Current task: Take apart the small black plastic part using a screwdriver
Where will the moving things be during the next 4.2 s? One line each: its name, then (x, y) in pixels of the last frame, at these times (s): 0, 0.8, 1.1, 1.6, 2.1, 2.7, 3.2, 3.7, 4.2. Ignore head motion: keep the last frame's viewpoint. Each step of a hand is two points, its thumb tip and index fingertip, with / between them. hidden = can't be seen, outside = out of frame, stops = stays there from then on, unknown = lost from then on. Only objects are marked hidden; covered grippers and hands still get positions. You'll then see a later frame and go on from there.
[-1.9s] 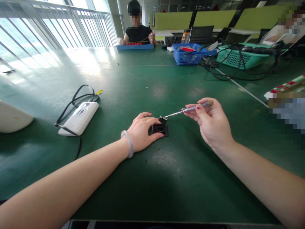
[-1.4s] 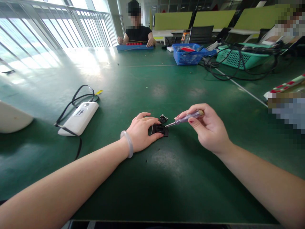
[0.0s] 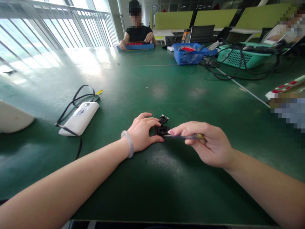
clear-handled screwdriver: (185, 136) (186, 116) (187, 117) (183, 122) stops
flat black plastic frame: (162, 132) (154, 116) (150, 117) (147, 114) (147, 114) (147, 114) (147, 114) (150, 115) (161, 120)
small black insert with metal pins: (163, 119) (163, 119) (163, 119) (162, 122) (161, 126) hidden hidden (163, 128) (163, 128)
left hand: (163, 140)/(160, 126) (153, 120)/(154, 110) (149, 120)/(150, 112) (154, 128)/(162, 122) (163, 129)/(167, 124) (165, 130)/(167, 127) (166, 131)/(169, 127) (153, 119)/(157, 112) (161, 125)/(164, 114)
right hand: (185, 139)/(181, 136) (187, 118)/(188, 113) (186, 119)/(187, 114) (183, 123)/(184, 119) (183, 123)/(183, 117) (183, 123)/(183, 118) (185, 121)/(184, 117) stops

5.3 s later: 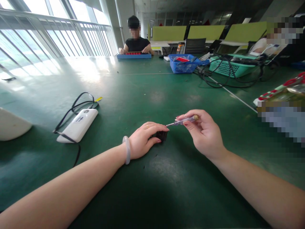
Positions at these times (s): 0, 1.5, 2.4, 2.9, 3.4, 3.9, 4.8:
clear-handled screwdriver: (182, 121) (189, 126) (186, 124) stops
flat black plastic frame: (160, 135) (159, 136) (160, 136) (160, 137) (164, 147) stops
black plastic housing: (162, 137) (160, 135) (160, 135) (161, 136) (164, 146) stops
small black insert with metal pins: hidden (160, 132) (160, 133) (161, 134) (164, 144) stops
left hand: (160, 138)/(169, 130) (159, 140)/(159, 130) (159, 139)/(160, 130) (159, 139)/(161, 131) (163, 149)/(166, 140) stops
right hand: (183, 122)/(184, 118) (195, 126)/(196, 120) (191, 121)/(193, 115) (192, 121)/(194, 114) (191, 118)/(193, 107) (188, 112)/(190, 106) (192, 113)/(193, 105)

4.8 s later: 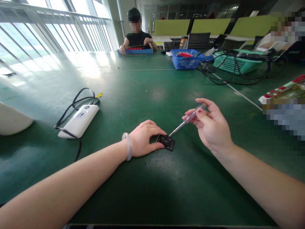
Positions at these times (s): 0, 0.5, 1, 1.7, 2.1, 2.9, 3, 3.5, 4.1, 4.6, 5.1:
clear-handled screwdriver: (187, 120) (187, 119) (186, 119) (188, 119) (185, 121) (183, 124) (184, 124) (187, 120) (190, 120) (193, 123) (189, 121)
right hand: (196, 109)/(197, 101) (196, 110)/(198, 102) (193, 110)/(194, 103) (194, 109)/(197, 103) (192, 110)/(194, 107) (186, 111)/(189, 111) (186, 111)/(189, 110) (194, 110)/(197, 105) (197, 113)/(199, 107) (198, 118)/(202, 113) (192, 112)/(196, 109)

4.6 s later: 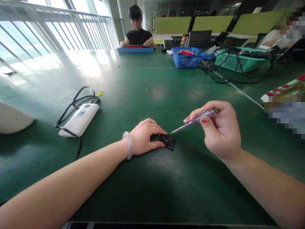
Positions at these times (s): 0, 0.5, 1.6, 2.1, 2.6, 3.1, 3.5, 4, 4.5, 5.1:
clear-handled screwdriver: (194, 122) (189, 120) (186, 122) (187, 122) (187, 122) (187, 119) (186, 118) (185, 118) (185, 117) (183, 116)
flat black plastic frame: (167, 142) (167, 142) (167, 143) (167, 142) (167, 141) (164, 135) (161, 132) (159, 129) stops
black plastic housing: (167, 141) (167, 141) (167, 141) (167, 141) (167, 140) (164, 134) (161, 130) (160, 128) stops
small black insert with metal pins: (167, 139) (167, 139) (168, 139) (168, 138) (167, 136) (164, 131) (162, 127) (160, 125) (159, 122) (156, 110)
left hand: (166, 145)/(168, 136) (166, 145)/(168, 136) (166, 145)/(169, 137) (166, 145)/(169, 137) (166, 145)/(168, 135) (163, 138)/(164, 131) (160, 134)/(160, 126) (159, 131)/(157, 125) stops
right hand: (200, 116)/(203, 111) (193, 110)/(197, 108) (191, 112)/(193, 109) (190, 111)/(194, 109) (192, 112)/(195, 108) (192, 110)/(195, 108) (193, 109)/(195, 109) (189, 112)/(191, 112) (192, 111)/(189, 111) (184, 115)/(182, 113)

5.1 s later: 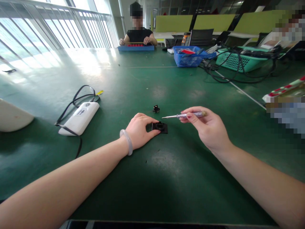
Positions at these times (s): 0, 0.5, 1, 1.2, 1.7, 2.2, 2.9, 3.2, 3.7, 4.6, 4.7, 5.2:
clear-handled screwdriver: (184, 116) (176, 116) (186, 115) (188, 116) (189, 120) (187, 124) (191, 120) (203, 122) (190, 128) (187, 146) (186, 143) (188, 139)
flat black plastic frame: (160, 128) (161, 129) (161, 129) (160, 129) (161, 130) (162, 130) (166, 131) (168, 134) (168, 135) (167, 133) stops
black plastic housing: (160, 127) (161, 127) (161, 127) (160, 127) (161, 128) (162, 128) (166, 129) (168, 131) stops
small black insert with metal pins: (156, 109) (156, 109) (159, 117) stops
left hand: (159, 130)/(159, 123) (160, 130)/(159, 124) (160, 130)/(159, 123) (160, 130)/(160, 123) (160, 131)/(162, 124) (159, 132)/(163, 124) (162, 135)/(164, 124) (162, 138)/(162, 130) (162, 138)/(169, 124) (162, 138)/(166, 122) stops
right hand: (185, 114)/(183, 112) (175, 121)/(171, 117) (187, 114)/(184, 114) (191, 114)/(189, 114) (190, 117)/(191, 117) (186, 125)/(183, 118) (191, 119)/(192, 110) (203, 117)/(208, 110) (184, 132)/(189, 121) (182, 151)/(178, 147) (181, 149)/(177, 143) (187, 144)/(181, 136)

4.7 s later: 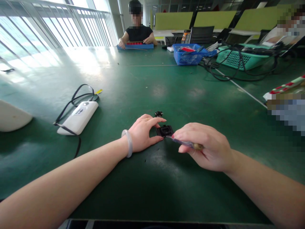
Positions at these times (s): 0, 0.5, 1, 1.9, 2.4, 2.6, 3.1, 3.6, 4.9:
clear-handled screwdriver: (185, 142) (188, 138) (184, 124) (177, 117) (177, 118) (180, 116) (179, 116) (179, 116) (184, 114)
flat black plastic frame: (165, 131) (165, 132) (164, 131) (147, 115) (148, 117) (148, 117) (148, 117) (148, 117) (163, 127)
small black insert with metal pins: (159, 114) (159, 114) (159, 114) (159, 114) (152, 119) (155, 117) hidden hidden hidden
left hand: (161, 136)/(165, 121) (162, 137)/(165, 121) (161, 137)/(165, 121) (142, 119)/(146, 109) (151, 121)/(156, 116) (156, 119)/(158, 113) (165, 127)/(167, 123) (162, 125)/(166, 122) (162, 131)/(167, 118)
right hand: (180, 148)/(175, 142) (186, 143)/(180, 136) (183, 125)/(182, 116) (178, 122)/(173, 118) (180, 122)/(177, 118) (183, 119)/(180, 114) (181, 118)/(179, 114) (181, 119)/(178, 114) (185, 115)/(184, 111)

